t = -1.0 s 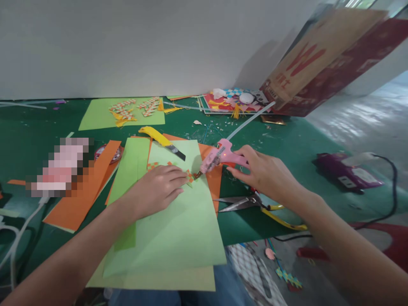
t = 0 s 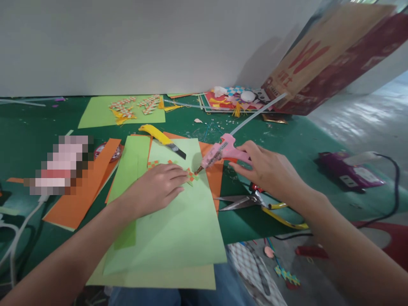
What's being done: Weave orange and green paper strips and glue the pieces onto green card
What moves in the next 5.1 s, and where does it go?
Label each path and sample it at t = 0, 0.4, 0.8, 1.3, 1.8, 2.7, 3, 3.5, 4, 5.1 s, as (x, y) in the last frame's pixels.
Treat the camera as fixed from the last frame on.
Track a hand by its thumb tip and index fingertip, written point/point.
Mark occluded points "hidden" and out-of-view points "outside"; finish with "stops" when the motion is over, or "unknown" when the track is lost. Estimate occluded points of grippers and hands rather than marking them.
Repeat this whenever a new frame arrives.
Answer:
pink hot glue gun: (226, 150) (227, 149) (228, 148) (234, 143) (241, 139) (241, 142) stops
long orange and green woven paper chain: (189, 175) (189, 175) (189, 175) (189, 175) (183, 185) (172, 183) (172, 183) (178, 185) (184, 181) (184, 183)
small orange and green woven paper piece: (170, 162) (170, 162) (170, 162) (170, 162) (170, 164) (170, 167) (171, 167) (191, 159) (196, 177) (190, 179)
left hand: (184, 186)/(191, 181) (184, 186)/(190, 181) (184, 187)/(189, 181) (184, 187)/(190, 181) (180, 178)/(185, 176) (156, 154)/(162, 151) (157, 154)/(163, 152) (176, 180)/(180, 182) (184, 189)/(182, 184) (183, 189)/(179, 185)
right hand: (232, 163)/(239, 158) (228, 166)/(240, 156) (229, 165)/(240, 157) (234, 160)/(246, 151) (239, 145)/(250, 146) (177, 167)/(168, 165) (178, 169)/(171, 167) (191, 159)/(194, 157) (198, 175)/(201, 169) (189, 178)/(197, 171)

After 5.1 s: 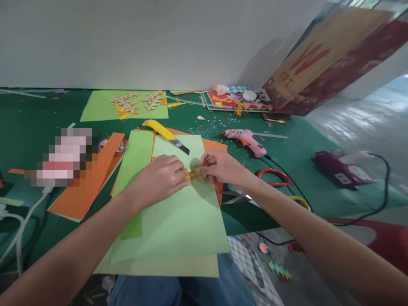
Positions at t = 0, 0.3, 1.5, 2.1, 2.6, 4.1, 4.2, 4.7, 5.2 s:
long orange and green woven paper chain: (187, 178) (188, 177) (188, 176) (189, 177) (189, 179) (189, 172) (190, 171) (176, 166) (161, 143)
left hand: (188, 183)/(183, 179) (188, 182)/(182, 178) (187, 182)/(181, 179) (189, 180)/(184, 180) (186, 176)/(190, 175) (172, 157)/(177, 152) (169, 155)/(174, 150) (181, 159)/(176, 170) (156, 137)/(153, 151)
right hand: (193, 172)/(202, 165) (194, 172)/(202, 167) (196, 172)/(197, 178) (195, 173)/(197, 177) (198, 173)/(193, 174) (198, 176)/(195, 170) (199, 175)/(199, 171) (182, 170)/(188, 164) (171, 176)/(172, 167)

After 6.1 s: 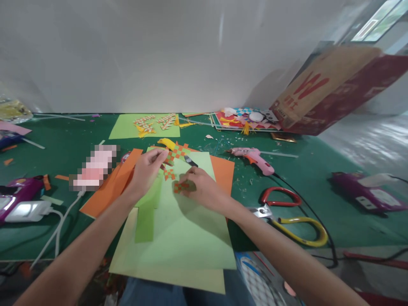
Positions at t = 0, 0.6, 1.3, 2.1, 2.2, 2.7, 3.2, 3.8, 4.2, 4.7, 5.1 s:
pink hot glue gun: (252, 156) (252, 156) (252, 156) (252, 156) (252, 156) (252, 156) (252, 156) (252, 156) (252, 154) (243, 153) (225, 171)
long orange and green woven paper chain: (177, 154) (177, 156) (183, 193) (187, 199) stops
small orange and green woven paper piece: (182, 187) (199, 168) (198, 163) (196, 174) (197, 174) (198, 176) (198, 177) (201, 178) stops
left hand: (170, 151)/(168, 161) (174, 155)/(172, 161) (181, 188)/(187, 186) (188, 199)/(186, 200) (188, 199)/(185, 200) (189, 197)/(184, 200) (190, 198)/(182, 200) (188, 196)/(180, 199) (189, 196)/(178, 198) (188, 196)/(180, 197) (188, 196)/(182, 198)
right hand: (181, 192)/(177, 186) (200, 169)/(199, 168) (204, 161)/(196, 159) (201, 168)/(193, 168) (201, 168)/(194, 167) (198, 171)/(192, 170) (200, 172)/(192, 170) (206, 168)/(204, 160) (247, 160)/(262, 160) (245, 165)/(251, 158) (230, 184)/(231, 172)

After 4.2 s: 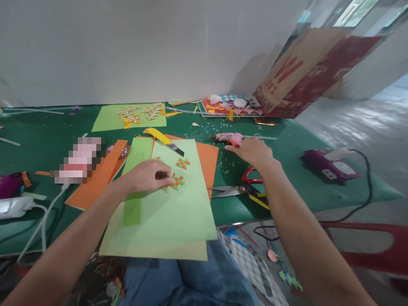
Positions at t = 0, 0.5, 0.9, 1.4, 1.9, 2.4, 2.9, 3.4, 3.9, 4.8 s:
pink hot glue gun: (233, 139) (223, 137) (207, 155) (205, 155) (203, 154) (204, 155) (203, 154) (208, 149) (245, 142) (242, 147)
right hand: (229, 145)/(243, 144) (224, 148)/(231, 141) (211, 167)/(213, 156) (210, 167)/(212, 158) (211, 167)/(213, 157) (212, 166)/(212, 155) (212, 164)/(214, 156) (215, 162)/(219, 154) (242, 147)/(252, 147) (183, 163)/(185, 164)

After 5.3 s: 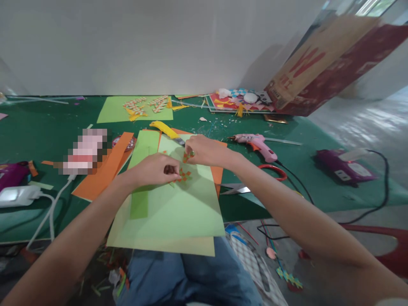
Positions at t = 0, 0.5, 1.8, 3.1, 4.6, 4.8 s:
small orange and green woven paper piece: (190, 153) (190, 149) (191, 175) (186, 177) (193, 178) (193, 175)
left hand: (177, 177)/(173, 179) (178, 174)/(173, 178) (177, 177)/(174, 179) (177, 177)/(174, 179) (172, 152)/(169, 157) (172, 153)/(169, 157)

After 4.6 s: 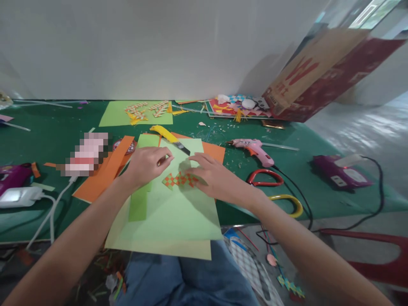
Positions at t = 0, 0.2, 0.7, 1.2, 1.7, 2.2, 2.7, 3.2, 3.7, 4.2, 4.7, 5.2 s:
long orange and green woven paper chain: (178, 180) (178, 178) (181, 174) (176, 167) (168, 148) (175, 157) (178, 168) (176, 168) (177, 166) (175, 171) (176, 178) (180, 176)
small orange and green woven paper piece: (191, 181) (191, 179) (189, 177) (185, 172) (179, 148) (184, 160) (187, 174) (185, 174) (186, 171) (185, 173) (187, 179) (189, 178)
left hand: (171, 156)/(169, 160) (171, 156)/(169, 160) (187, 179)/(187, 165) (181, 168)/(183, 159) (171, 145)/(168, 139) (180, 159)/(176, 153) (183, 171)/(181, 163) (182, 169)/(180, 164) (181, 167)/(179, 162) (181, 158)/(180, 164) (176, 155)/(174, 160) (182, 180)/(184, 179)
right hand: (196, 179)/(184, 174) (193, 180)/(187, 175) (189, 177)/(192, 178) (192, 168)/(196, 173) (266, 126)/(257, 133) (215, 152)/(206, 152) (191, 165)/(194, 173) (280, 133)/(284, 140) (221, 153)/(220, 149) (186, 174)/(195, 182) (211, 156)/(214, 161) (248, 151)/(260, 156)

